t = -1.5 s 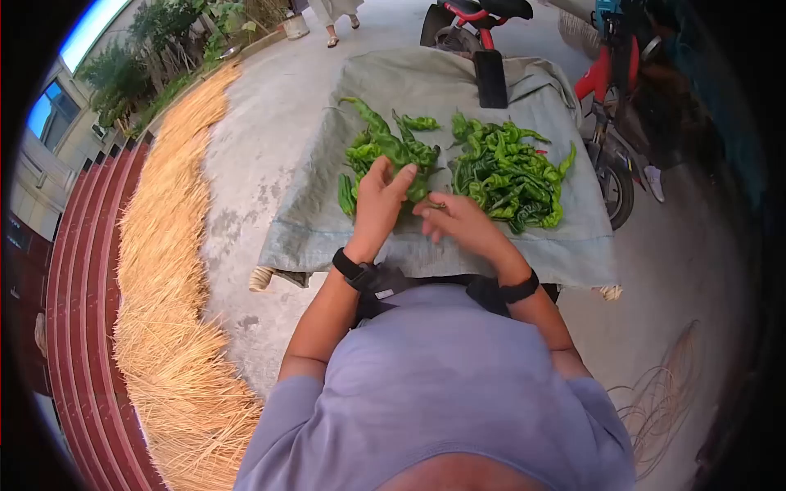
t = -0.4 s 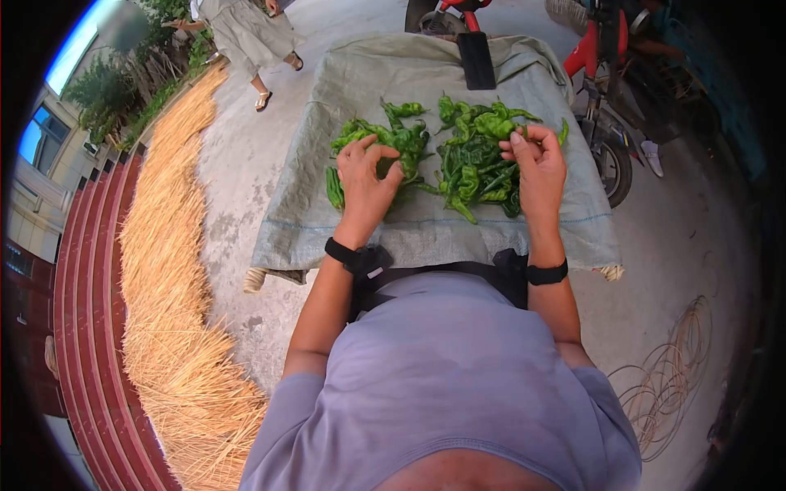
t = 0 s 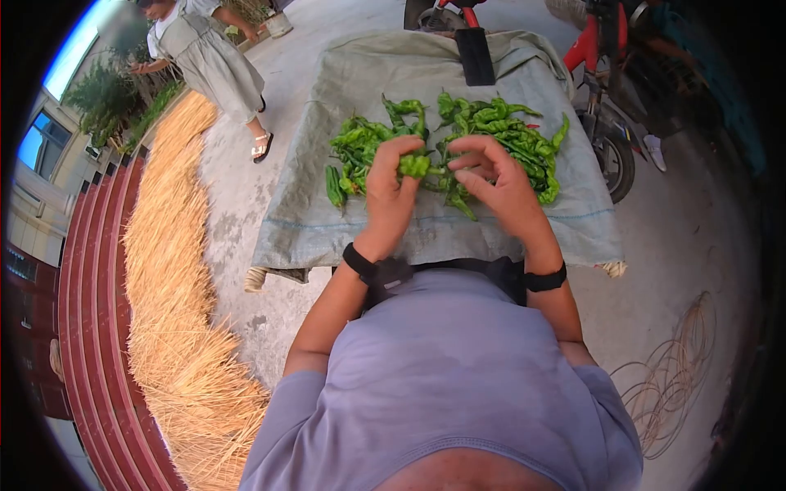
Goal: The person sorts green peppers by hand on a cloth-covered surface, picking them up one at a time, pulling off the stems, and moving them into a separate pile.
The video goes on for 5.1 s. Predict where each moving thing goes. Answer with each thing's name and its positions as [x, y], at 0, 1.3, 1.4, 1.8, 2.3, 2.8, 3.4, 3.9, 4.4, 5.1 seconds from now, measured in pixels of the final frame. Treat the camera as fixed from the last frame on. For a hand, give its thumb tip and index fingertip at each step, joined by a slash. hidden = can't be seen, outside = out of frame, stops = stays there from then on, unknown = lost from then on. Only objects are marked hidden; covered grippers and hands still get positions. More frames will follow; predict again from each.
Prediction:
crinkled light green pepper: [415, 164] [338, 191] stops
thin dark green pepper: hidden [450, 153] [447, 156] [363, 128] hidden hidden hidden hidden hidden hidden
light green pepper: hidden hidden hidden hidden hidden [438, 161] [454, 183] [423, 142] [367, 110] hidden
left hand: [413, 174]/[417, 142] [417, 176]/[414, 150] [421, 175]/[418, 157] [369, 162]/[353, 143] [406, 172]/[404, 153] [435, 177]/[433, 140] [440, 196]/[459, 173] [425, 154]/[423, 150] [369, 117]/[371, 115] [460, 182]/[465, 151]
right hand: [460, 175]/[457, 152] [479, 157]/[477, 152] [478, 157]/[474, 153] [464, 158]/[467, 142] [461, 168]/[471, 167] [470, 145]/[469, 153] [467, 191]/[464, 179] [439, 181]/[444, 164] [449, 189]/[449, 169] [476, 157]/[471, 143]

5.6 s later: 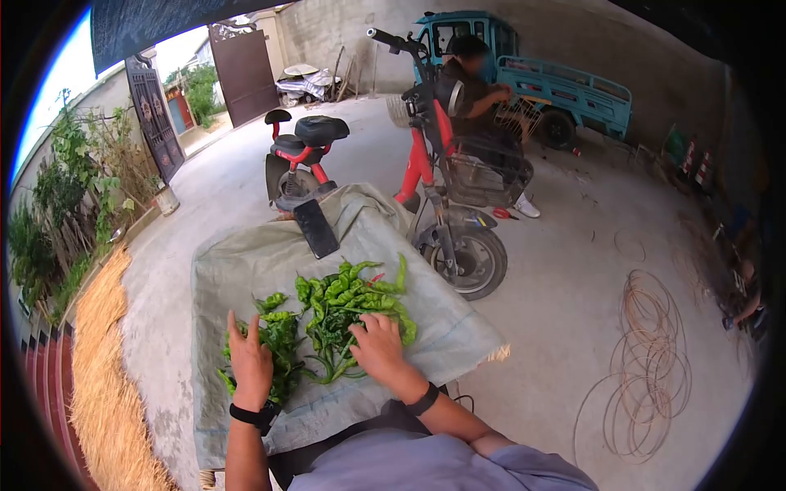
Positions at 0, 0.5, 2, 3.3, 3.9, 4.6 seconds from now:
curved green pepper: hidden hidden hidden [310, 356] [271, 358] hidden
left hand: [258, 345]/[254, 318] [353, 399]/[348, 375] [304, 373]/[295, 354] [311, 372]/[308, 358] [257, 346]/[261, 338] [241, 350]/[238, 337]
right hand: [355, 346]/[353, 326] [357, 337]/[353, 327] [311, 331]/[315, 331] [313, 352]/[309, 349] [324, 373]/[326, 369] [315, 364]/[314, 359]

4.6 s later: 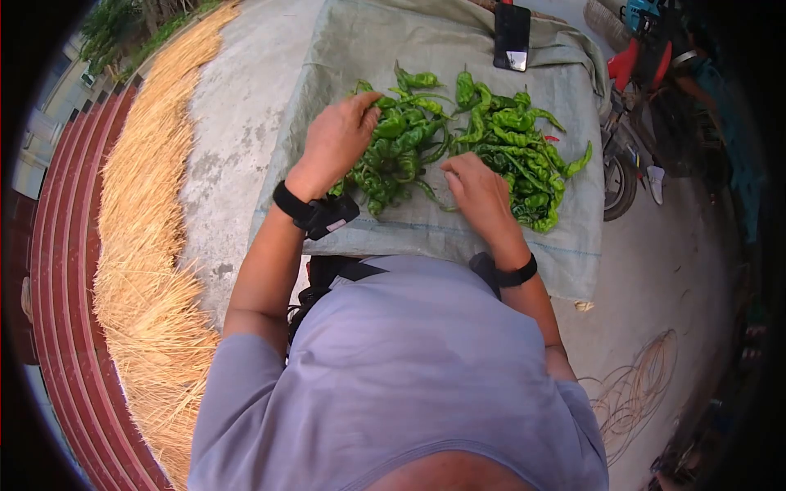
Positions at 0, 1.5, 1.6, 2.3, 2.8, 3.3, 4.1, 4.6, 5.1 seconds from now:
thin green pepper: hidden hidden hidden [449, 184] [466, 152] [421, 101] hidden hidden hidden
long light green pepper: hidden hidden hidden hidden hidden hidden [486, 158] [464, 175] [399, 115]
left hand: [373, 111]/[376, 94] [433, 173]/[434, 170] [436, 174]/[440, 171] [433, 198]/[436, 196] [446, 188]/[454, 182] [403, 114]/[402, 93] [478, 194]/[481, 172] [456, 163]/[462, 149] [402, 127]/[394, 104]
right hand: [449, 176]/[450, 168] [459, 186]/[461, 176] [460, 185]/[462, 177] [457, 183]/[463, 178] [470, 133]/[469, 134] [479, 201]/[483, 200] [510, 170]/[503, 162] [475, 215]/[474, 224] [497, 236]/[501, 225]

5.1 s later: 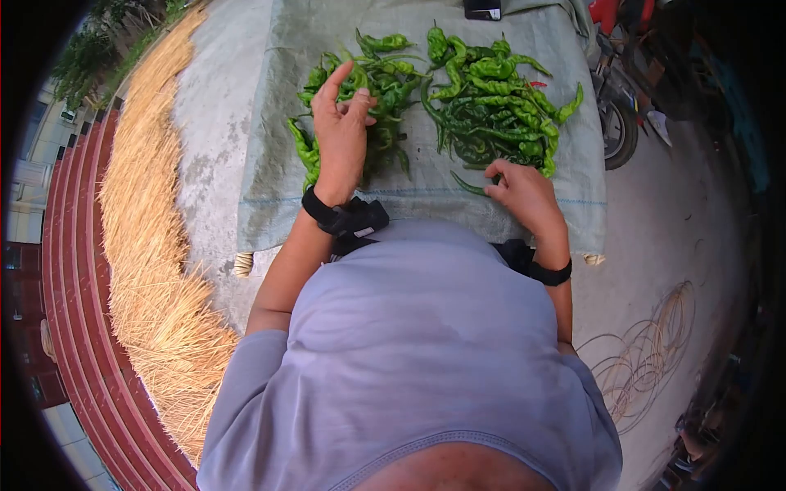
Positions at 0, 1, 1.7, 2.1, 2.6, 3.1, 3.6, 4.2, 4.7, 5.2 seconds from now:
curved dark green pepper: [472, 188] [463, 132] hidden hidden hidden hidden hidden hidden hidden hidden
dark green pepper: hidden hidden [486, 119] [439, 128] hidden hidden hidden hidden hidden hidden
dark green pepper: hidden hidden hidden hidden [432, 161] [440, 143] [437, 122] hidden hidden hidden
slender green pepper: hidden hidden hidden hidden hidden hidden hidden [443, 119] [426, 97] [399, 83]
left hand: [364, 90]/[354, 69] [426, 124]/[428, 114] [415, 121]/[425, 105] [447, 135]/[450, 111] [359, 85]/[324, 64] [436, 150]/[440, 133] [418, 111]/[424, 112] [418, 115]/[428, 99] [418, 113]/[429, 89] [399, 116]/[399, 90]
right hand: [490, 192]/[493, 179] [492, 140]/[488, 130] [502, 103]/[501, 103] [468, 111]/[461, 119] [444, 168]/[442, 150] [447, 159]/[452, 140] [454, 142]/[455, 137] [469, 134]/[469, 128] [472, 116]/[464, 115] [441, 121]/[440, 113]

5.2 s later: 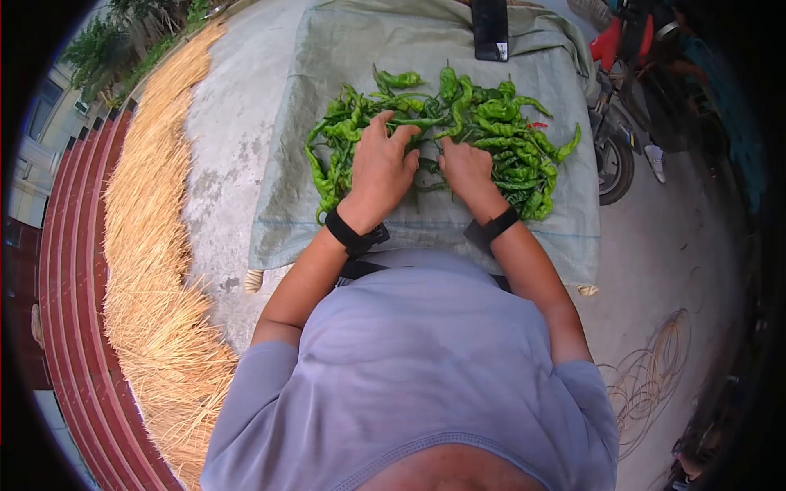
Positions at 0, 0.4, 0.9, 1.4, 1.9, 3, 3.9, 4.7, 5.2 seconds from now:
small green pepper: hidden [435, 168] [450, 163] hidden hidden hidden hidden hidden hidden
long slender green pepper: hidden hidden hidden [448, 172] [432, 130] hidden hidden hidden hidden
left hand: [413, 153]/[414, 128] [415, 154]/[420, 140] [441, 175]/[440, 156] [435, 157]/[431, 126] [438, 152]/[437, 142] [476, 214]/[475, 208] [383, 119]/[344, 95] [447, 192]/[460, 178] [465, 199]/[499, 167]
right hand: [449, 158]/[448, 150] [446, 166]/[450, 153] [456, 146]/[455, 150] [475, 147]/[464, 142] [443, 198]/[444, 204] [500, 181]/[489, 172] [492, 181]/[502, 161] [487, 175]/[497, 168] [475, 183]/[486, 179]

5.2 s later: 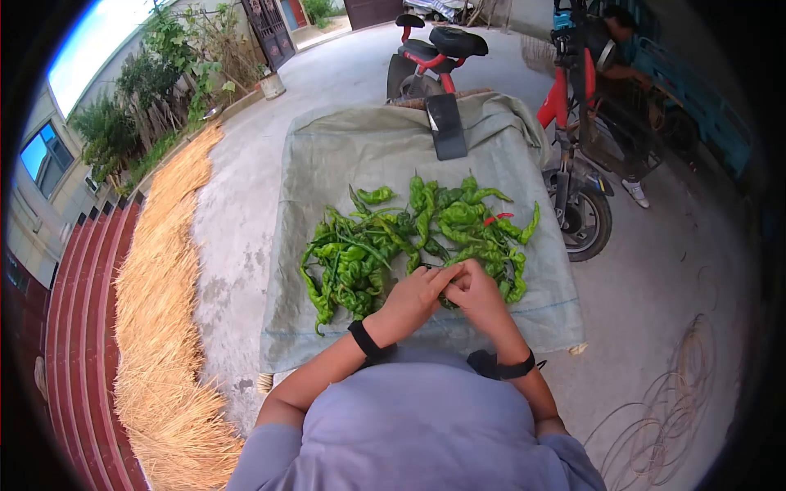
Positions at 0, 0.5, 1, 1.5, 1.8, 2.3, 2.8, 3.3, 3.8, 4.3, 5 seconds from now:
curled dark green pepper: [447, 277] [427, 258] hidden hidden hidden hidden hidden hidden hidden hidden hidden
wrinkled dark green pepper: hidden hidden hidden hidden hidden [442, 296] [439, 299] [431, 279] [390, 258] hidden hidden
long curved green pepper: hidden hidden hidden [452, 266] [452, 266] [452, 266] [452, 266] [452, 266] [452, 266] [445, 275] [425, 277]
left hand: [436, 300]/[459, 267] [434, 269]/[429, 253] [408, 260]/[405, 250] [391, 256]/[397, 246] [390, 260]/[394, 254] [417, 309]/[426, 289] [413, 314]/[416, 298] [426, 297]/[424, 274] [403, 265]/[403, 253] [411, 278]/[406, 254] [419, 287]/[422, 265]
right hand: [441, 285]/[453, 278] [453, 284]/[452, 289] [446, 288]/[446, 294] [431, 291]/[432, 297] [433, 294]/[435, 301] [474, 292]/[475, 287] [455, 306]/[454, 295] [452, 288]/[446, 282] [443, 307]/[439, 300] [456, 272]/[458, 249] [455, 282]/[458, 290]

